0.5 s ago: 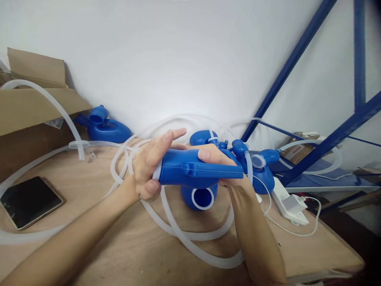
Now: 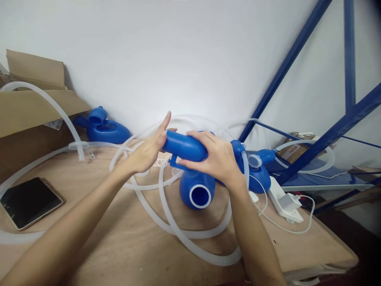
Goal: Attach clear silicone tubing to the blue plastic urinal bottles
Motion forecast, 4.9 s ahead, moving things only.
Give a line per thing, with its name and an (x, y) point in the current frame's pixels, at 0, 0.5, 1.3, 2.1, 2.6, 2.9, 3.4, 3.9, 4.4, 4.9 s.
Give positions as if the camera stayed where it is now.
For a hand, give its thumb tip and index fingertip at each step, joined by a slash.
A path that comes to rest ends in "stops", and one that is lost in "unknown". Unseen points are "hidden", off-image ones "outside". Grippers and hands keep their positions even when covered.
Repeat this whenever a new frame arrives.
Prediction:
small blue urinal cup with handle: (185, 148) (191, 143) (196, 146) (194, 157) (192, 171) (181, 170) (190, 156) hidden hidden hidden
translucent lid with strap: hidden hidden hidden hidden (156, 192) (150, 193) (172, 159) (153, 129) (159, 138) (155, 139)
right hand: (180, 158)/(187, 133) (188, 147)/(192, 141) (187, 147)/(192, 146) unknown

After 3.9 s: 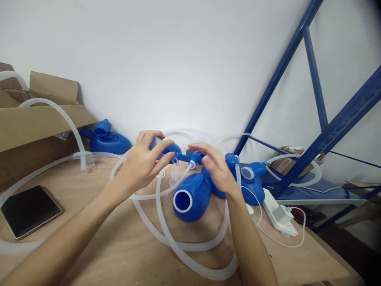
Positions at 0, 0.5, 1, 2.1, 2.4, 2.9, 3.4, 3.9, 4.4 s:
small blue urinal cup with handle: (168, 150) (172, 154) (172, 154) (153, 165) (143, 178) (144, 175) stops
large blue urinal bottle: (192, 197) (192, 197) (192, 197) (192, 197) (192, 197) (190, 193) (188, 193) (188, 192) (195, 189)
clear tube with bottle cap: (58, 109) (58, 109) (58, 109) (58, 109) (58, 109) (58, 109) (62, 111) (68, 119) (89, 134)
translucent lid with strap: (157, 143) (161, 150) (158, 151) (151, 150) (144, 159) (136, 168) stops
left hand: (170, 152)/(174, 145) (174, 156)/(175, 153) (174, 157)/(174, 156) (159, 161)/(158, 150) (147, 165)/(144, 167) (137, 153)/(135, 156) (110, 151)/(93, 153) (139, 131)/(128, 133) (166, 164)/(160, 164)
right hand: (197, 156)/(186, 146) (176, 167)/(174, 161) (180, 168)/(181, 166) (176, 170)/(173, 157) (178, 176)/(178, 169) (184, 174)/(182, 173) (192, 194)/(188, 183) (186, 190)/(186, 183) (183, 180)/(183, 176)

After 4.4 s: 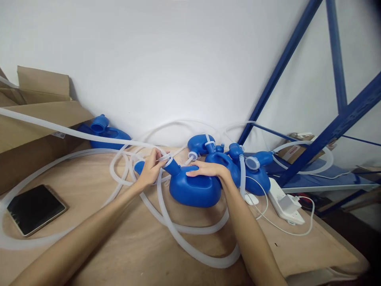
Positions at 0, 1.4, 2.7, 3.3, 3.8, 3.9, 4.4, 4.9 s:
large blue urinal bottle: (195, 186) (196, 192) (216, 242) (199, 205) (190, 203) (190, 203) (189, 205) (202, 187)
clear tube with bottle cap: (65, 131) hidden hidden (68, 182) (76, 181) (73, 182) (60, 184) hidden
right hand: (185, 174)/(185, 169) (193, 198)/(192, 192) (189, 189)/(186, 180) (175, 185)/(173, 179) (172, 186)/(171, 181) (173, 186)/(170, 182) (173, 184)/(171, 180) (205, 169)/(195, 155)

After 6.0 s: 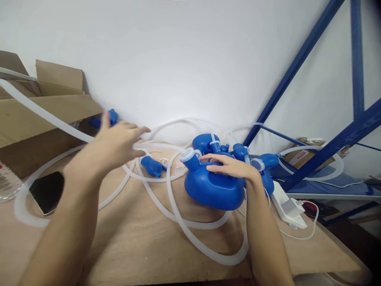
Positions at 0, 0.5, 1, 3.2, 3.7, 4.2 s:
large blue urinal bottle: (214, 185) (216, 182) (237, 165) hidden (230, 174) (213, 184)
clear tube with bottle cap: (68, 129) (77, 143) (97, 97) (142, 108) (91, 108) (154, 117)
left hand: (146, 149)/(149, 133) (167, 158)/(180, 145) (122, 108)/(113, 90) (148, 114)/(143, 99) (119, 98)/(107, 83) (159, 126)/(160, 118)
right hand: (205, 167)/(197, 160) (208, 166)/(199, 157) (252, 148)/(246, 143) unknown

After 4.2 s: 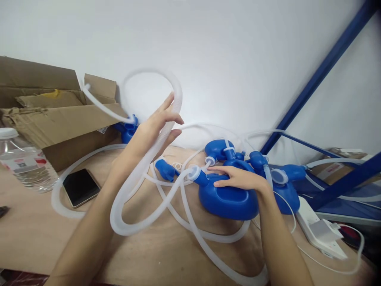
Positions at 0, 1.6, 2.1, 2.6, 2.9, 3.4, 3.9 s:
small blue urinal cup with handle: (166, 170) (166, 170) (166, 170) (166, 170) (166, 170) (166, 170) (175, 135)
large blue urinal bottle: (228, 194) (210, 190) stops
clear tube with bottle cap: (170, 123) (105, 107) (105, 107) (118, 127) (112, 117) (105, 120) (114, 111)
right hand: (212, 184)/(204, 167) (207, 177)/(202, 174) (206, 176)/(203, 174) (208, 177)/(203, 175) (206, 178)/(204, 175) (159, 159)/(160, 153) (172, 136)/(176, 131)

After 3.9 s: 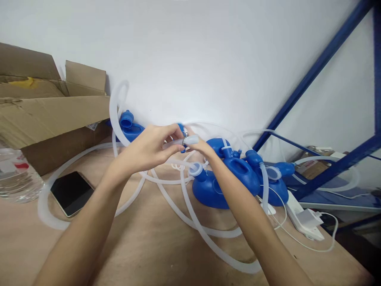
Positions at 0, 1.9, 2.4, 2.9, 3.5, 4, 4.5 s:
small blue urinal cup with handle: (182, 135) (269, 243) (232, 246) (231, 248) (237, 247) (220, 242) (287, 170)
clear tube with bottle cap: (114, 107) (109, 117) (106, 118) (112, 116) (111, 118) (97, 116) (107, 114)
translucent lid with strap: hidden (224, 236) (182, 239) (187, 240) (191, 237) (175, 236) (309, 142)
left hand: (187, 147)/(182, 145) (216, 176)/(217, 175) (211, 169)/(218, 171) (215, 173)/(221, 169) (217, 174)/(211, 176) (214, 169)/(215, 177) (211, 159)/(210, 164)
right hand: (177, 136)/(180, 130) (255, 229)/(217, 187) (236, 266)/(205, 231) outside/(196, 241) outside/(212, 233) outside/(192, 229) (315, 209)/(333, 128)

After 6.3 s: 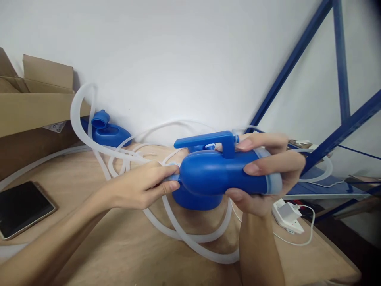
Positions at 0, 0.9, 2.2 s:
small blue urinal cup with handle: (225, 171) hidden (207, 154)
clear tube with bottle cap: (75, 115) (48, 110) (55, 111)
translucent lid with strap: (272, 175) hidden (238, 150)
left hand: (183, 185)/(173, 192) (163, 160)/(173, 158) (170, 163)/(161, 164)

